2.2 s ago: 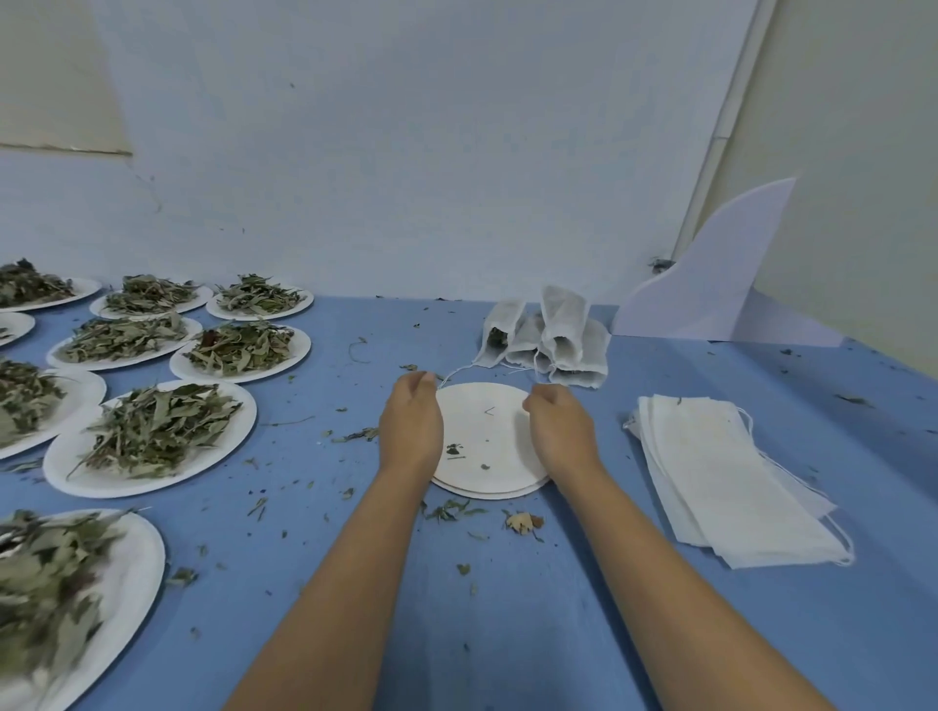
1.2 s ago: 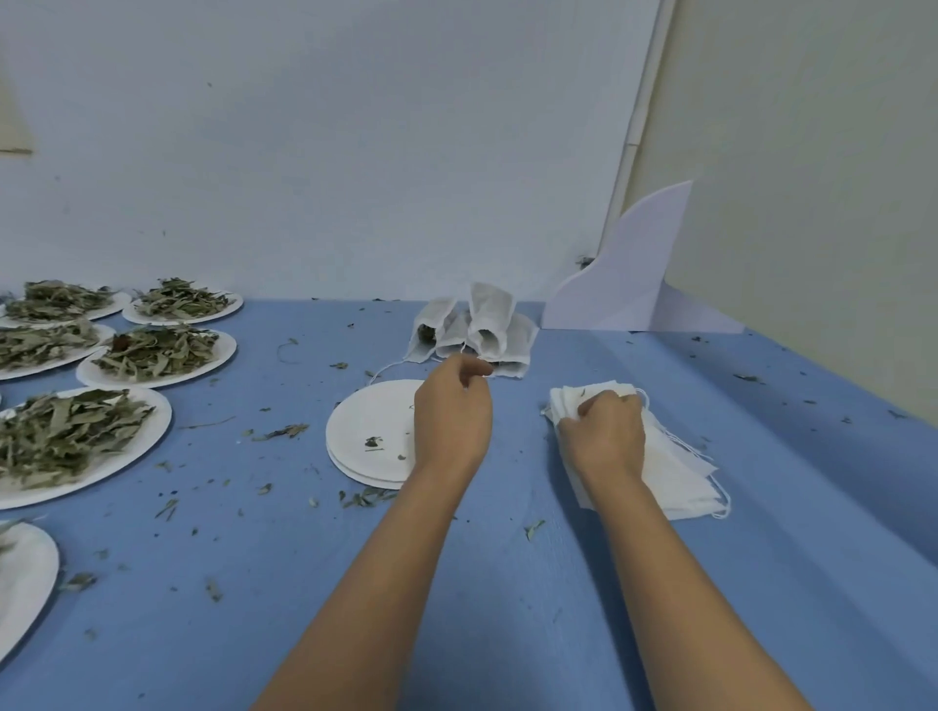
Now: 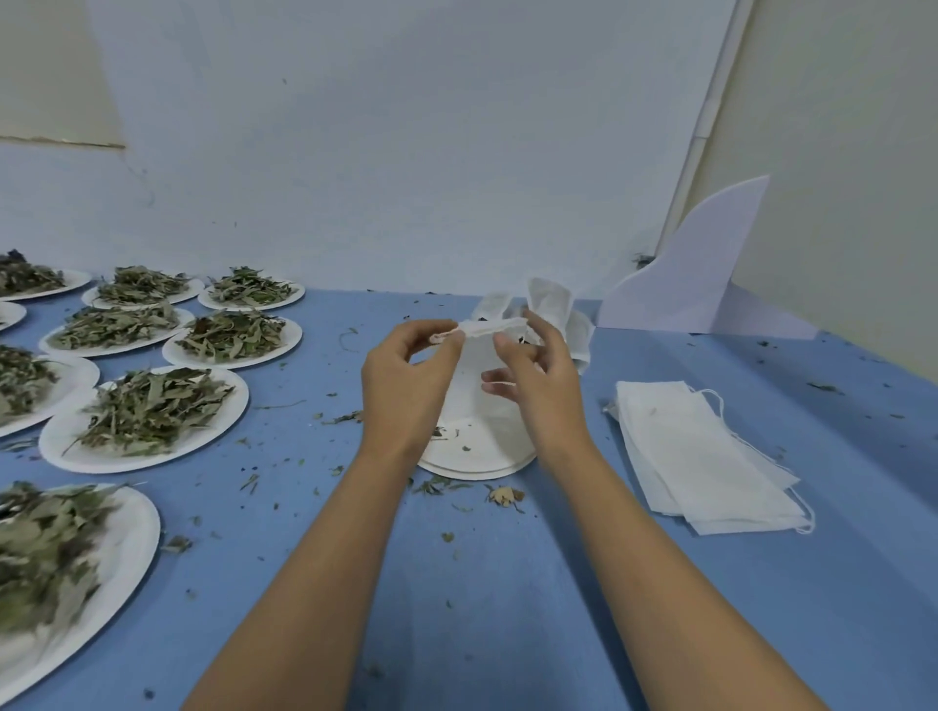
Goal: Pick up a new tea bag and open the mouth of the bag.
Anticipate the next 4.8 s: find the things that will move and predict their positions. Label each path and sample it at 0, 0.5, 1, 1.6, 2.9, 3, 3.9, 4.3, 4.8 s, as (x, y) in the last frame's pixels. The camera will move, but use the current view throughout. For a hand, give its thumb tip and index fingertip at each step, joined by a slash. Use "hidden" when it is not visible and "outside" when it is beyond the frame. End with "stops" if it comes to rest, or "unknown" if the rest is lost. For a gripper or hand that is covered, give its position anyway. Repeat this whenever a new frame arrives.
white drawstring tea bag: (478, 349) (483, 312) (457, 371) (471, 375) (483, 355) (477, 357) (468, 360) (472, 359) (476, 334)
left hand: (453, 333)/(457, 323) (463, 342)/(466, 338) (397, 358)/(395, 355) (480, 371)/(458, 361) (461, 354)/(465, 369) (457, 353)/(453, 369) (487, 379)/(455, 358) (455, 355)/(445, 373) (442, 364)/(447, 348)
right hand: (498, 337)/(516, 312) (506, 326)/(515, 298) (494, 375)/(484, 358) (491, 361)/(484, 358) (496, 363)/(499, 346) (489, 360)/(495, 351) (482, 371)/(487, 366) (481, 367)/(480, 369) (504, 356)/(498, 358)

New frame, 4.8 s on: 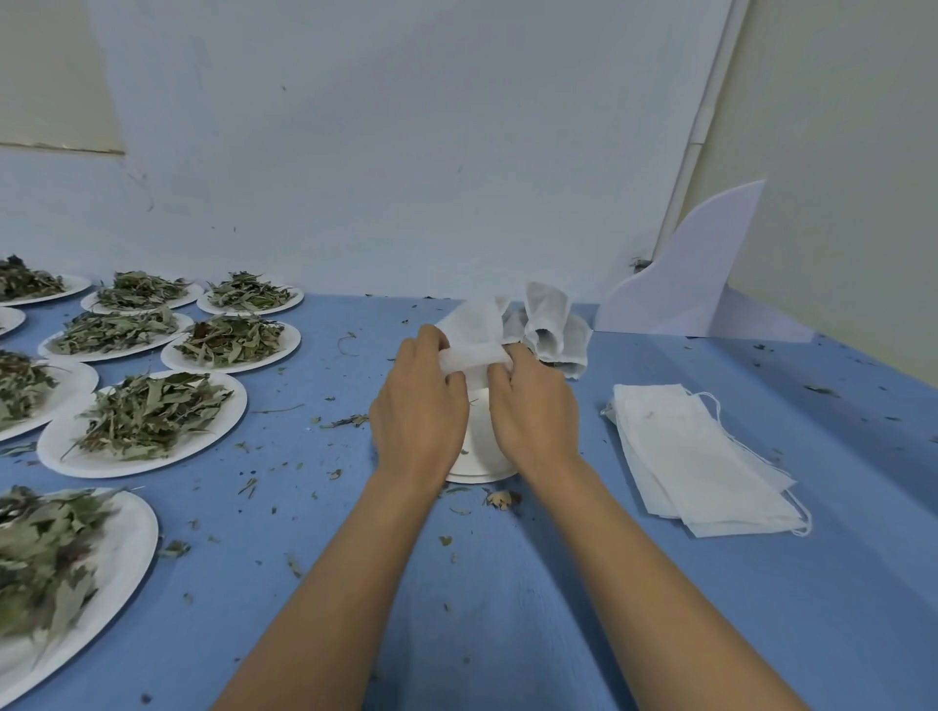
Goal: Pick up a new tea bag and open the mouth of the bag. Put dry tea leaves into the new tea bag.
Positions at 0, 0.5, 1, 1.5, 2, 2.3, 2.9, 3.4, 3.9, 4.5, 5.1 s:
white drawstring tea bag: (473, 337) (465, 328) (463, 377) (442, 367) (288, 324) (261, 328) (300, 319) (363, 307) (358, 354) (362, 357) (376, 359)
white paper plate: (50, 591) (50, 591) (50, 591) (50, 591) (50, 591) (40, 609) (260, 507) (446, 420) (462, 421) stops
bunch of dry tea leaves: (44, 560) (44, 560) (44, 560) (44, 560) (44, 560) (40, 572) (287, 479) (446, 401) (466, 405) (444, 407) (453, 413)
left hand: (440, 367)/(444, 351) (427, 370)/(433, 334) (429, 373)/(438, 369) (405, 358)/(412, 343) (231, 322)/(244, 304) (200, 326)/(221, 307) (244, 310)/(266, 301) (315, 304)/(321, 286) (328, 376)/(319, 364) (333, 379)/(324, 365) (341, 381)/(336, 365)
right hand: (502, 359)/(495, 362) (494, 356)/(511, 293) (498, 387)/(481, 372) (468, 374)/(465, 347) (246, 473)/(237, 492) (176, 503)/(191, 475) (316, 464)/(327, 460) (514, 409)/(528, 407) (524, 370)/(521, 388) (400, 405)/(424, 389) (458, 402)/(447, 381)

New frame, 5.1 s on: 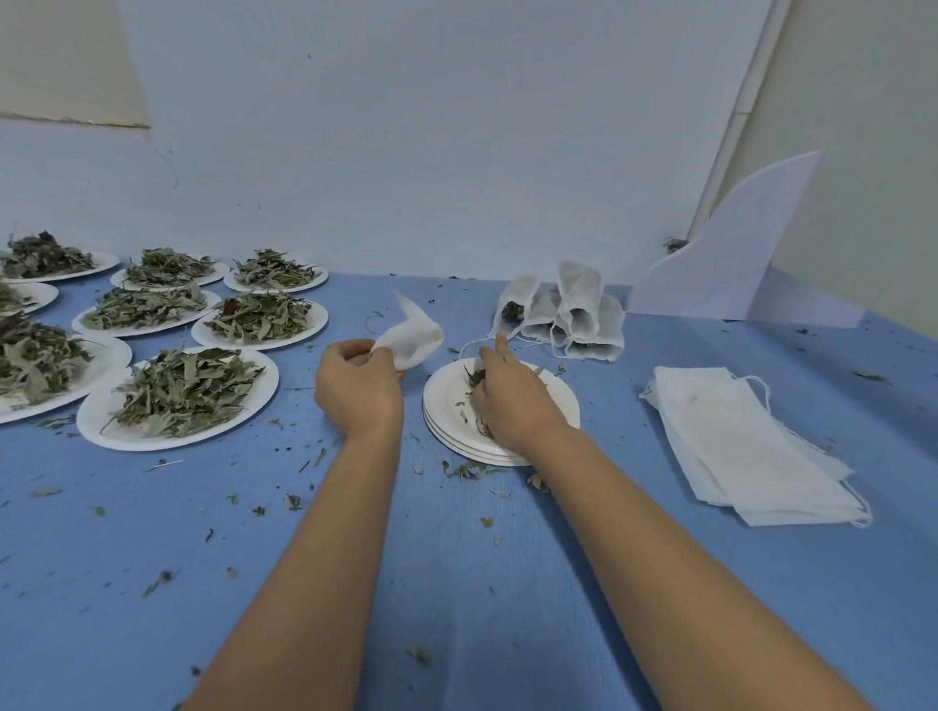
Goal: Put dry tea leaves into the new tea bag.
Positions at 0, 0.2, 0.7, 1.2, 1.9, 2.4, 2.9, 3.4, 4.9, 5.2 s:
white drawstring tea bag: (409, 337) (411, 339) (424, 342) (422, 357) (451, 334) (459, 337) (472, 333) (480, 316) (491, 316) (480, 316)
bunch of dry tea leaves: (482, 394) (481, 395) (476, 391) (482, 385) (521, 355) (508, 359) (517, 374) (532, 364) (501, 367) (481, 368)
left hand: (374, 359)/(369, 342) (377, 362)/(372, 345) (388, 360)/(385, 346) (372, 343)/(371, 314) (414, 334)/(408, 319) (443, 323)/(443, 322) (498, 341)/(499, 348) (557, 377)/(532, 331) (495, 348)/(471, 349) (459, 340)/(448, 349)
right hand: (491, 383)/(480, 361) (498, 390)/(491, 396) (446, 373)/(461, 327) (487, 393)/(487, 380) (517, 334)/(517, 310) (511, 347)/(501, 323) (516, 356)/(509, 336) (543, 329)/(516, 332) (528, 336)/(517, 334) (500, 356)/(489, 357)

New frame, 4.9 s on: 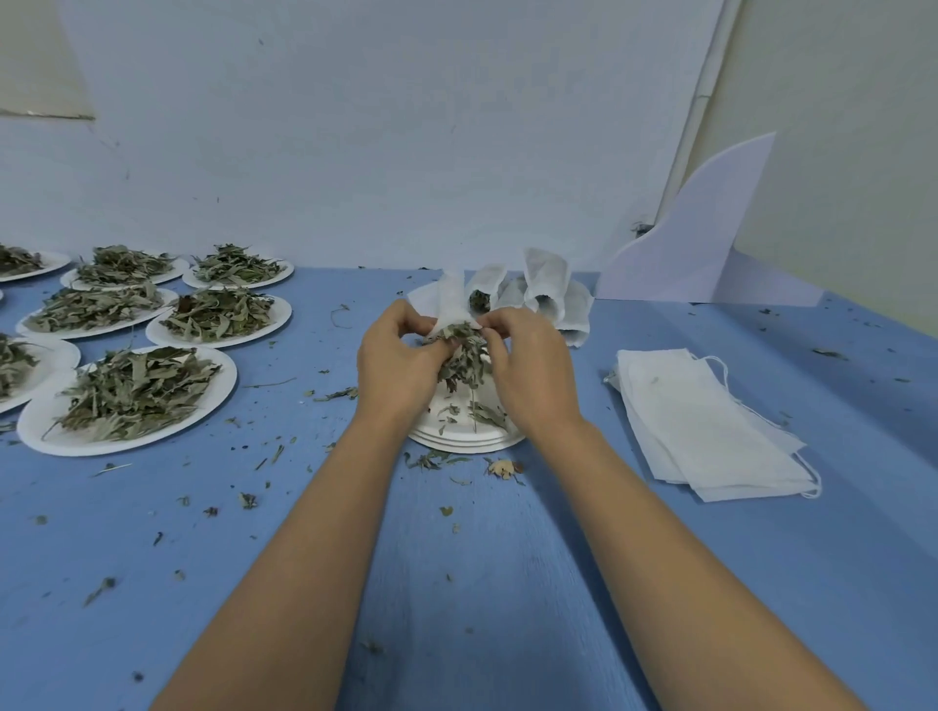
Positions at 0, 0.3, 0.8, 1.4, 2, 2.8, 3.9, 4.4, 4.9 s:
white drawstring tea bag: (450, 305) (439, 305) (448, 306) (446, 302) (441, 307) (474, 301) (436, 319) (469, 314) (457, 326)
bunch of dry tea leaves: (465, 356) (445, 358) (457, 357) (472, 351) (450, 350) (470, 341) (420, 340) (463, 342) (436, 342)
left hand: (455, 337)/(429, 339) (419, 330)/(406, 339) (436, 326)/(425, 335) (479, 368)/(451, 354) (439, 341)/(421, 348) (466, 344)/(456, 330) (406, 349)/(406, 337) (463, 328)/(452, 328) (449, 335)/(427, 318)
right hand: (488, 323)/(478, 322) (461, 345)/(450, 346) (471, 338)/(462, 335) (490, 345)/(477, 351) (471, 339)/(465, 339) (489, 336)/(483, 333) (452, 362)/(441, 355) (481, 342)/(476, 337) (472, 358)/(473, 353)

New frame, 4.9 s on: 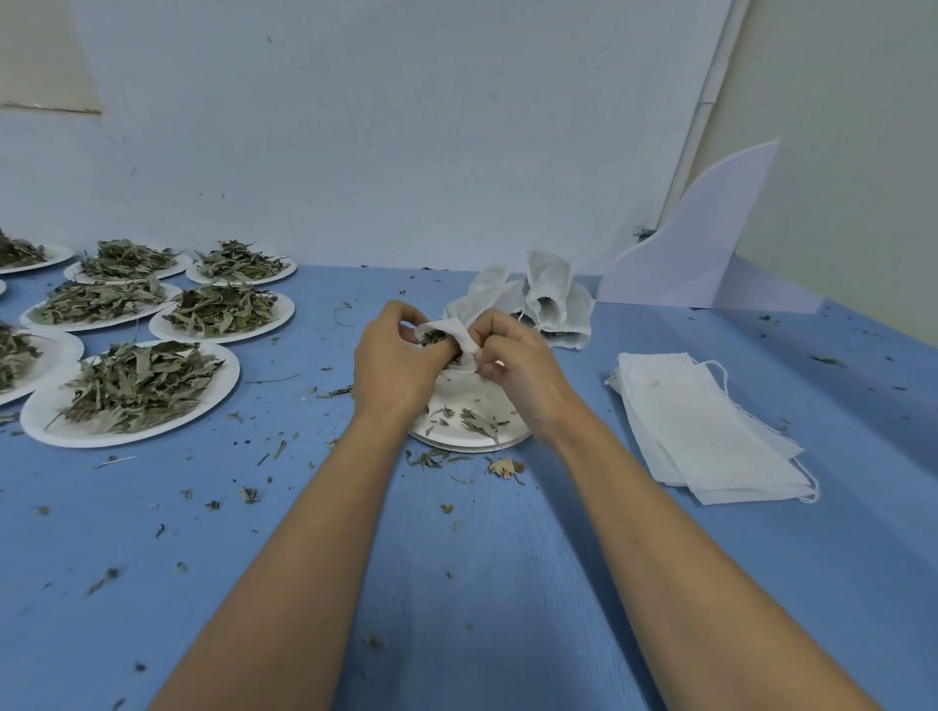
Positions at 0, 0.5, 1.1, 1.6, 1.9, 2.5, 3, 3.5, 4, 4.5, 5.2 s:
white drawstring tea bag: (460, 325) (443, 321) (463, 322) (483, 302) (510, 317) (489, 316) (460, 323) (461, 325) (405, 300) (405, 279) (369, 261)
white paper plate: (467, 396) (467, 396) (467, 396) (467, 396) (467, 396) (467, 396) (467, 396) (467, 396) (467, 396) (467, 396) (493, 388)
bunch of dry tea leaves: (440, 342) (423, 334) (459, 322) (477, 326) (501, 342) (489, 328) (457, 326) (461, 332) (400, 298) (390, 275) (363, 257)
left hand: (452, 334)/(431, 318) (421, 346)/(415, 322) (439, 318)/(450, 306) (467, 313)/(472, 302) (504, 324)/(514, 316) (478, 317)/(484, 311) (441, 305)/(448, 311) (425, 324)/(434, 297) (369, 303)/(369, 285) (362, 285)/(363, 269) (334, 274)/(327, 254)
right hand: (475, 358)/(476, 353) (451, 358)/(451, 358) (492, 315)/(480, 317) (480, 307)/(492, 295) (523, 323)/(530, 314) (478, 331)/(494, 315) (468, 330)/(472, 319) (485, 313)/(481, 313) (452, 423)/(450, 368) (448, 368)/(454, 350) (424, 378)/(418, 384)

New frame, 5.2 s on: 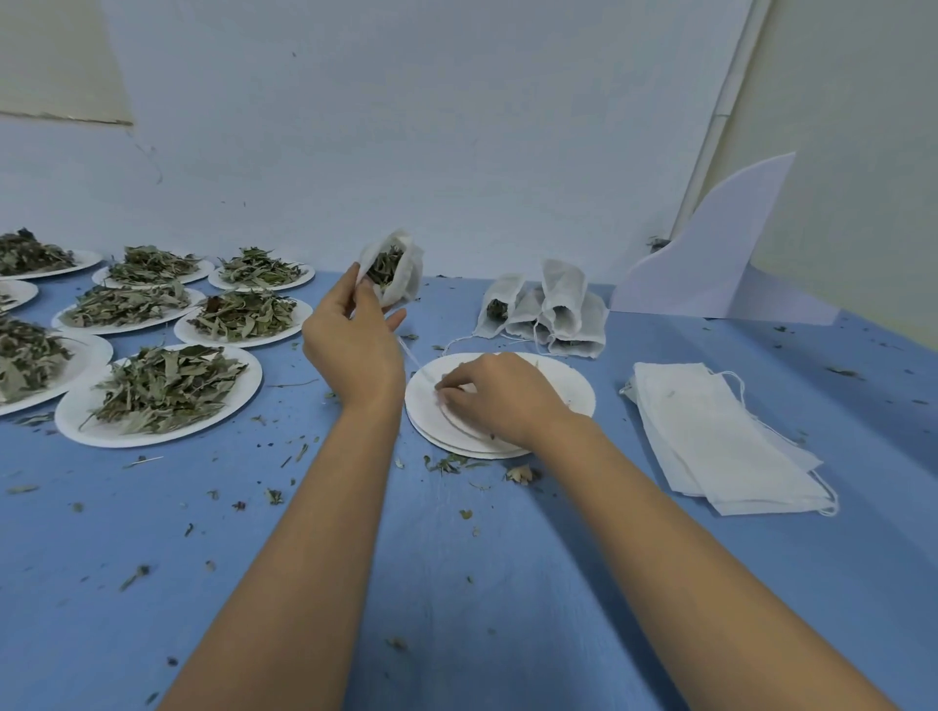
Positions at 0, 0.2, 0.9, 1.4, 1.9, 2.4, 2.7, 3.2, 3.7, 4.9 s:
white drawstring tea bag: (391, 270) (373, 260) (407, 332) (410, 329) (408, 331) (413, 332) (419, 332) stops
white paper plate: (514, 396) (530, 396) (477, 395) stops
bunch of dry tea leaves: (385, 265) (371, 256) (410, 331) (412, 326) (409, 328) (415, 329) (419, 331) stops
left hand: (358, 282)/(351, 262) (343, 275)/(332, 253) (386, 338)/(383, 321) (386, 336)/(385, 317) stops
right hand: (442, 384)/(436, 390) (469, 388)/(452, 387) (521, 359)/(519, 345) (425, 388)/(442, 341) (473, 360)/(462, 362) (445, 412)/(438, 391) (458, 391)/(451, 374) (438, 373)/(484, 377) (474, 386)/(469, 392) (465, 393)/(505, 412)

